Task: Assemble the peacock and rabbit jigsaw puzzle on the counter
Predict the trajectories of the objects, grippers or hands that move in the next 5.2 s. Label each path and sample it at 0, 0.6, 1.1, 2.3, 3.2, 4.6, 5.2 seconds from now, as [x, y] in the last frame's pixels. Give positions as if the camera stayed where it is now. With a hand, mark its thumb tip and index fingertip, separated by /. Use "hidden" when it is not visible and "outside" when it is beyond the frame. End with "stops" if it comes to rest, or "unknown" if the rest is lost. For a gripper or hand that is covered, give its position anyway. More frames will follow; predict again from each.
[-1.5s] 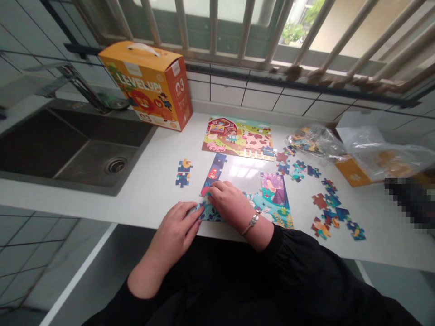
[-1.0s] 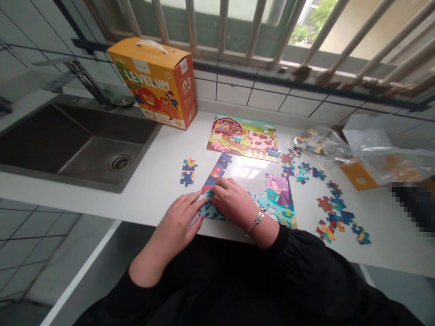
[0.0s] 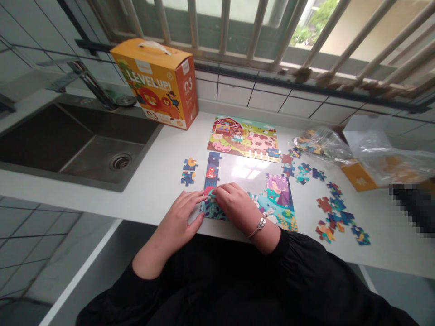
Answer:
partly assembled peacock and rabbit puzzle: [273, 207] [273, 207] [273, 207] [252, 207] [250, 207] [260, 208] [260, 208]
left hand: [201, 212]/[209, 198] [202, 214]/[208, 203] [202, 215]/[209, 202] [222, 212]/[223, 179] [198, 185]/[208, 172] [227, 171]/[222, 157] [239, 164]/[239, 156]
right hand: [216, 198]/[214, 197] [217, 198]/[214, 199] [213, 203]/[213, 205] [257, 211]/[259, 192] [260, 215]/[262, 196] [273, 218]/[275, 199] [279, 214]/[281, 199]

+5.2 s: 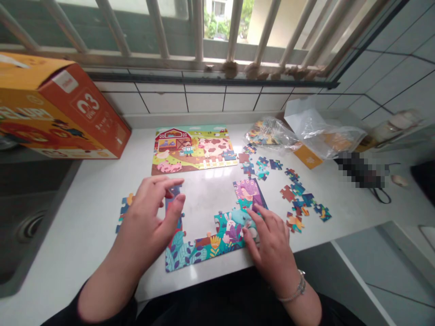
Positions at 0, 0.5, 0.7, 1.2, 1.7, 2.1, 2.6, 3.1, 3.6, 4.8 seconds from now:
teal and blue puzzle piece: [262, 163] [262, 163] [262, 163] [262, 163] [263, 162] [264, 159] [229, 179] [230, 176] [230, 176] [224, 186]
right hand: [249, 230]/[247, 210] [251, 229]/[249, 217] [251, 228]/[250, 218] [251, 228]/[248, 218] [263, 166]/[263, 162] [261, 160]/[263, 155] [230, 176]/[230, 174] [232, 176]/[234, 173] [232, 176]/[233, 173] [224, 184]/[222, 183]

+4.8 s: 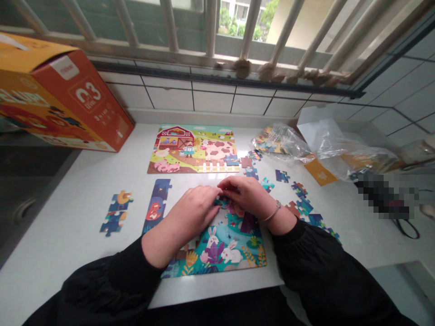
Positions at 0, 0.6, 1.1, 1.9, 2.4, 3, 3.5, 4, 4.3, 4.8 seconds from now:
teal leafy puzzle piece: [267, 185] [267, 185] [267, 185] [267, 185] [267, 185] [266, 185] [267, 181] [245, 182] [237, 187] [236, 189]
right hand: [223, 192]/[220, 190] [250, 165]/[248, 167] [280, 154]/[278, 157] [271, 161]/[269, 163] [271, 162]/[268, 164] [261, 176]/[269, 175] [262, 188]/[269, 179] [247, 183]/[243, 173] [239, 190]/[236, 181] [239, 192]/[231, 184]

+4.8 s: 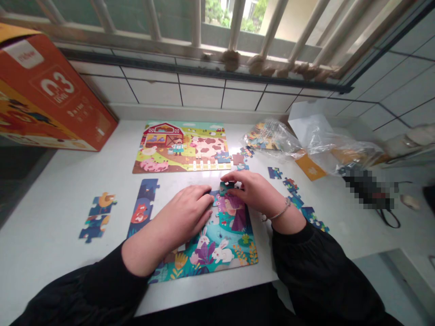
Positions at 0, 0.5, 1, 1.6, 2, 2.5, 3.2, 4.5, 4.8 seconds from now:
teal leafy puzzle piece: [226, 187] [241, 197] [256, 205] [271, 198] stops
orange and teal puzzle piece: hidden hidden hidden [284, 245] [283, 242] [277, 229] [275, 226] [273, 216] [273, 216]
blue puzzle piece with yellow bird: hidden [321, 229] [321, 229] [321, 229] [321, 229] [321, 229] [321, 229] [326, 226] [321, 217]
left hand: [210, 210]/[213, 204] [208, 206]/[206, 209] [208, 208]/[207, 211] [203, 210]/[202, 217] [203, 213]/[203, 217] [204, 213]/[207, 214] [205, 211]/[211, 207] stops
right hand: [230, 191]/[221, 183] [218, 208]/[216, 205] [265, 211]/[252, 198] [280, 215]/[274, 208] [293, 254]/[286, 243] [287, 234]/[282, 227] [285, 232]/[279, 228] [323, 228]/[321, 217] [316, 217]/[319, 211]

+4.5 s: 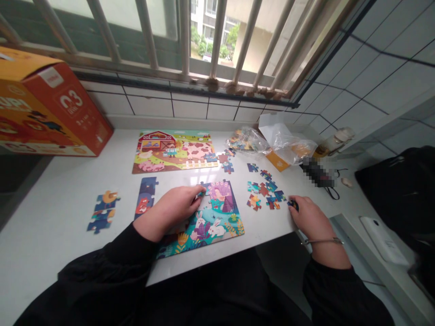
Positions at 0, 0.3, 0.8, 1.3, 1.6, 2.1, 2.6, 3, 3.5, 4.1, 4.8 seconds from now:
blue puzzle piece with yellow bird: [293, 204] [289, 197] [289, 196] [289, 195] [289, 195] [285, 194] [285, 194] [285, 194] [285, 194] hidden hidden
left hand: [199, 198]/[204, 193] [200, 199]/[204, 194] [199, 198]/[204, 195] [199, 198]/[204, 194] [199, 199]/[204, 193] [200, 198]/[204, 192] [199, 198]/[204, 192] [199, 198]/[204, 192] [199, 198]/[204, 192] [200, 199]/[200, 201] [199, 199]/[200, 200]
right hand: [291, 206]/[289, 199] [286, 198]/[287, 194] [285, 194]/[287, 192] [284, 194]/[287, 192] [284, 194]/[287, 192] [290, 197]/[286, 191] [291, 197]/[285, 192] [290, 197]/[285, 192] [290, 197]/[285, 192] [276, 185]/[272, 182] [214, 160]/[211, 156]

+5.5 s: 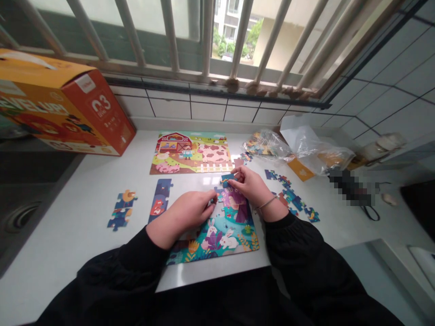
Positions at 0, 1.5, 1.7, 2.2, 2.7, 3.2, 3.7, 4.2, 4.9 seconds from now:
dark blue puzzle piece: [244, 173] [244, 173] [244, 173] [244, 173] [244, 173] [244, 173] [243, 170] [238, 179] [239, 179]
right hand: [229, 181]/[232, 175] [226, 195]/[224, 196] [219, 227]/[219, 230] [297, 201]/[303, 192] [296, 202]/[301, 201] [268, 187]/[270, 181] [240, 165]/[246, 166] [239, 178]/[241, 176] [237, 180]/[240, 178]

